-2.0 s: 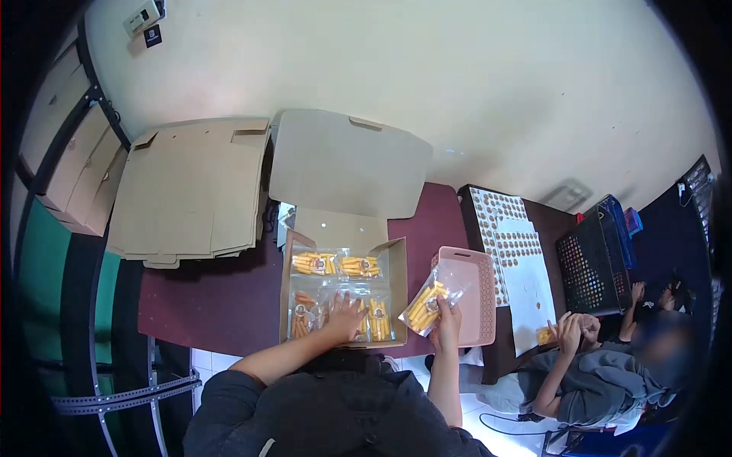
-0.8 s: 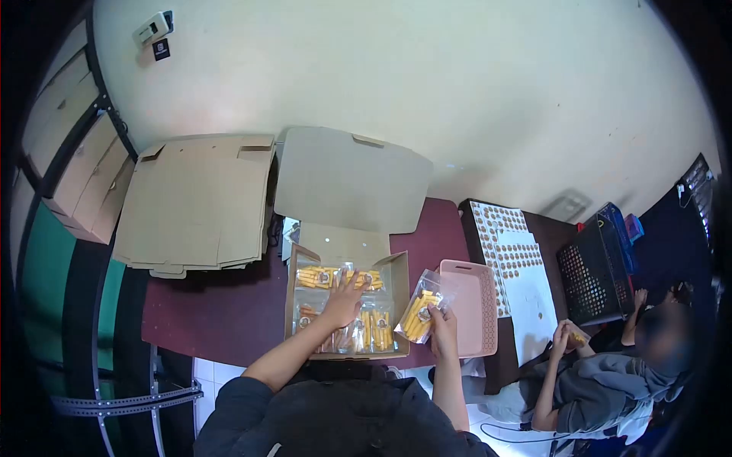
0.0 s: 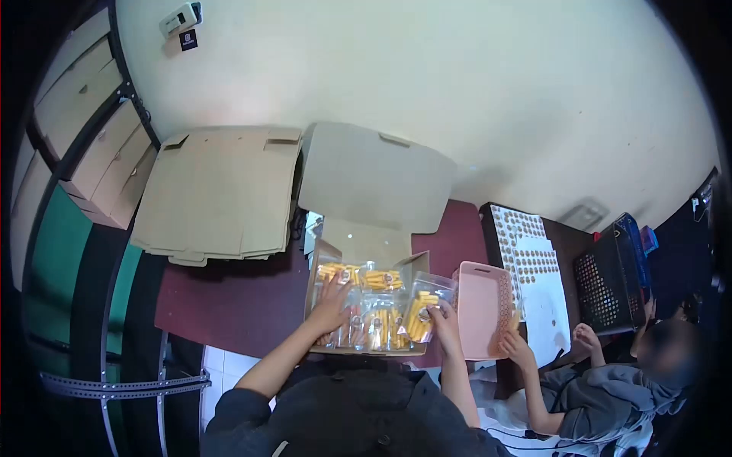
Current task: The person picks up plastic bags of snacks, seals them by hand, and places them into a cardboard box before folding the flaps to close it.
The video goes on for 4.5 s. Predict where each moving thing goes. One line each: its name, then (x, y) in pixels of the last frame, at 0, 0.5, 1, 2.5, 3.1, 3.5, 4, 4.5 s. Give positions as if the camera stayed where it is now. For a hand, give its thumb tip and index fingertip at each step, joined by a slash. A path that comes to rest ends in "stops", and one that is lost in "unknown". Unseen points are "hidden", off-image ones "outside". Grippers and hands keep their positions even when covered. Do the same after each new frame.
clear bag of yellow snack sticks: (424, 312) (349, 321) (341, 324) (324, 317) stops
clear bag of yellow snack sticks: hidden (489, 330) (489, 330) (504, 328) (513, 312) (522, 296) (467, 299) (368, 308)
left hand: (353, 306)/(353, 282) (329, 329)/(335, 311) (345, 334)/(347, 315) (469, 345)/(477, 327) (487, 317)/(475, 309) (487, 299)/(480, 297) (436, 301)/(430, 292) (349, 304)/(348, 295)
right hand: (435, 307)/(432, 302) (352, 320)/(362, 307) (352, 328)/(358, 307) (499, 341)/(499, 337) (499, 327)/(496, 323) (496, 302)/(492, 297) (445, 300)/(437, 301) (375, 308)/(371, 306)

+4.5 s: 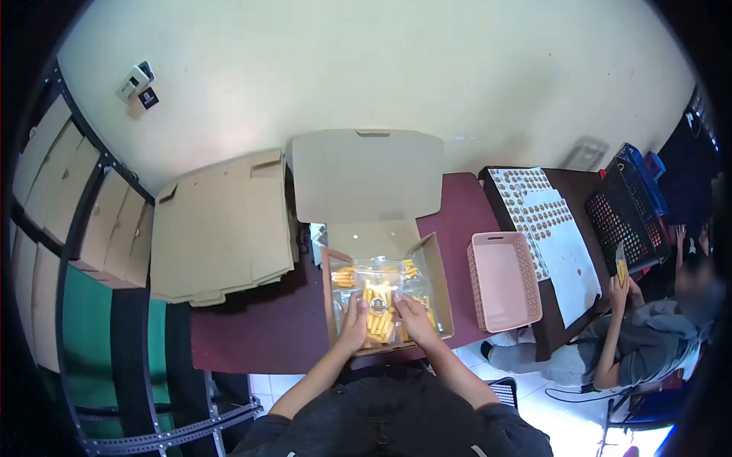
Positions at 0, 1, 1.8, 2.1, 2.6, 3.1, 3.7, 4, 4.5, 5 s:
clear bag of yellow snack sticks: (379, 306) (325, 310) (320, 310) (324, 313) (324, 323) (326, 330) (314, 302) (316, 317) (309, 330) (310, 327)
left hand: (366, 304)/(364, 295) (341, 307)/(334, 289) (346, 324)/(336, 291) (349, 324)/(339, 292) (351, 338)/(345, 298) (338, 308)/(345, 309) (346, 312)/(341, 287) (338, 308)/(342, 306) (314, 302)/(329, 301) (333, 306)/(340, 300)
right hand: (392, 302)/(388, 300) (355, 304)/(354, 303) (345, 309)/(348, 296) (357, 308)/(358, 295) (369, 296)/(364, 296) (366, 306)/(363, 310) (349, 299)/(351, 287) (344, 304)/(346, 298) (351, 302)/(343, 307) (349, 303)/(345, 299)

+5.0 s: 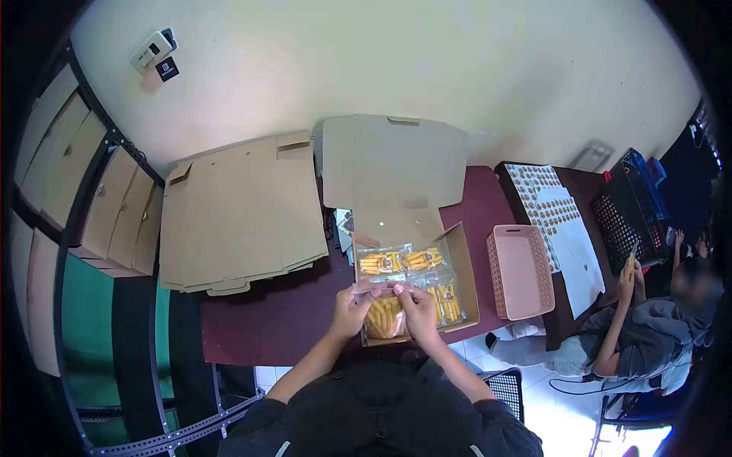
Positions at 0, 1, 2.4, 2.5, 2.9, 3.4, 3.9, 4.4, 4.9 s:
clear bag of yellow snack sticks: (384, 313) (388, 296) (386, 298) (387, 299) (390, 302) (390, 303) (389, 305) (391, 305) (388, 312)
left hand: (377, 292)/(383, 286) (392, 303)/(385, 288) (377, 299)/(378, 290) (376, 300)/(376, 288) (383, 305)/(380, 288) (382, 307)/(380, 288) (382, 305)/(380, 287) (387, 315)/(380, 290) (392, 320)/(384, 294)
right hand: (396, 289)/(390, 286) (395, 295)/(396, 277) (394, 297)/(390, 306) (396, 296)/(393, 306) (392, 300)/(389, 297) (397, 298)/(392, 286) (396, 301)/(395, 291) (397, 299)/(396, 303) (392, 303)/(393, 303)

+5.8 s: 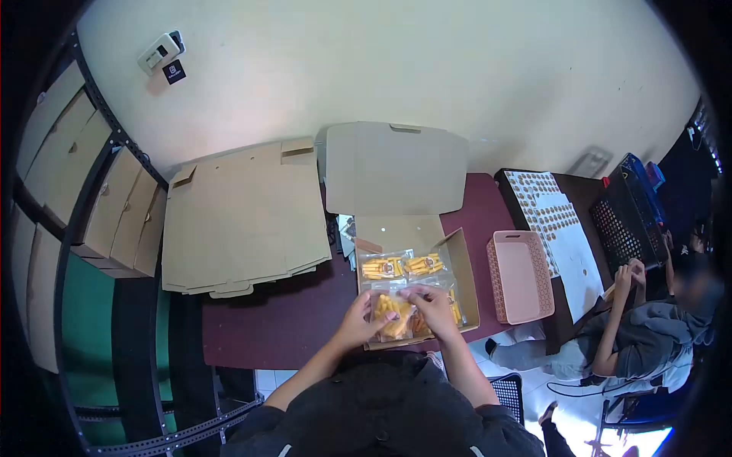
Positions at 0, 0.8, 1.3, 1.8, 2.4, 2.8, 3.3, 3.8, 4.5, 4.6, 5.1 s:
clear bag of yellow snack sticks: (392, 313) (401, 305) (398, 314) (394, 320) (395, 321) (395, 307) (403, 302) (433, 304) (441, 302) stops
left hand: (392, 316)/(387, 295) (381, 303)/(383, 288) (404, 322)/(396, 293) (386, 306)/(390, 297) (376, 301)/(376, 276) (407, 333)/(375, 282) (403, 320)/(397, 296) (396, 338)/(403, 318) (421, 330)/(427, 307) (437, 325)/(442, 305) (519, 315)/(526, 306)
right hand: (406, 295)/(402, 296) (419, 290)/(408, 288) (400, 303)/(403, 287) (402, 305)/(402, 301) (414, 302)/(404, 301) (410, 290)/(403, 288) (413, 301)/(406, 293) (436, 301)/(447, 296) (429, 307)/(448, 288) (444, 302)/(461, 285) (520, 319)/(520, 313)

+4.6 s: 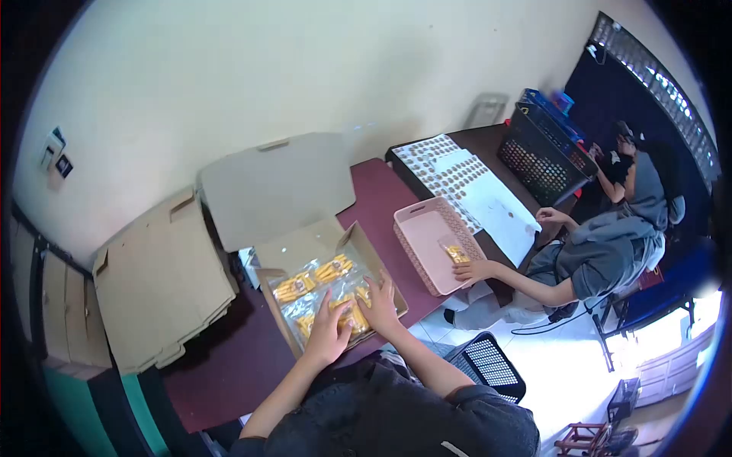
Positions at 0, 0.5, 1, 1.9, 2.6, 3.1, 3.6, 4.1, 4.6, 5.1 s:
clear bag of yellow snack sticks: (454, 251) (454, 251) (458, 253) (445, 252) (380, 280) (309, 303) (300, 308) (342, 291) (366, 280) (369, 284)
left hand: (352, 326)/(351, 306) (443, 285)/(447, 274) (452, 267)/(453, 266) (445, 249)/(442, 245) (376, 280)/(373, 279) (306, 311)/(296, 301) (286, 308)/(284, 295) (346, 300)/(322, 287) (377, 298)/(338, 268) (377, 298)/(344, 273)
right hand: (360, 300)/(369, 277) (449, 287)/(447, 282) (459, 266)/(460, 255) (446, 254)/(438, 250) (384, 286)/(378, 274) (317, 311)/(313, 306) (302, 302)/(296, 301) (350, 289)/(341, 282) (368, 283)/(359, 268) (372, 262)/(367, 263)

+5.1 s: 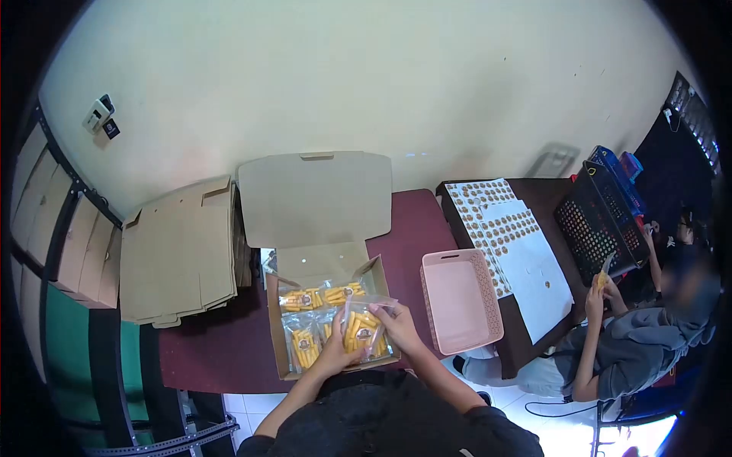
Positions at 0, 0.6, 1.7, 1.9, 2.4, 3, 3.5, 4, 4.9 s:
clear bag of yellow snack sticks: (363, 328) (369, 331) (367, 341) (355, 351) (332, 348) (309, 374) (291, 354) (299, 356) (305, 326)
left hand: (366, 344)/(344, 308) (348, 313)/(344, 301) (348, 325)/(354, 313) (343, 331)/(341, 314) (318, 338)/(314, 309) (290, 350)/(307, 342) (290, 343)/(296, 338) (282, 335)/(296, 338) (309, 347)/(299, 312)
right hand: (372, 308)/(368, 306) (384, 308)/(374, 300) (379, 318)/(376, 319) (364, 334)/(363, 330) (338, 332)/(336, 320) (325, 348)/(323, 345) (300, 336)/(312, 325) (307, 339)/(308, 340) (327, 313)/(322, 313)

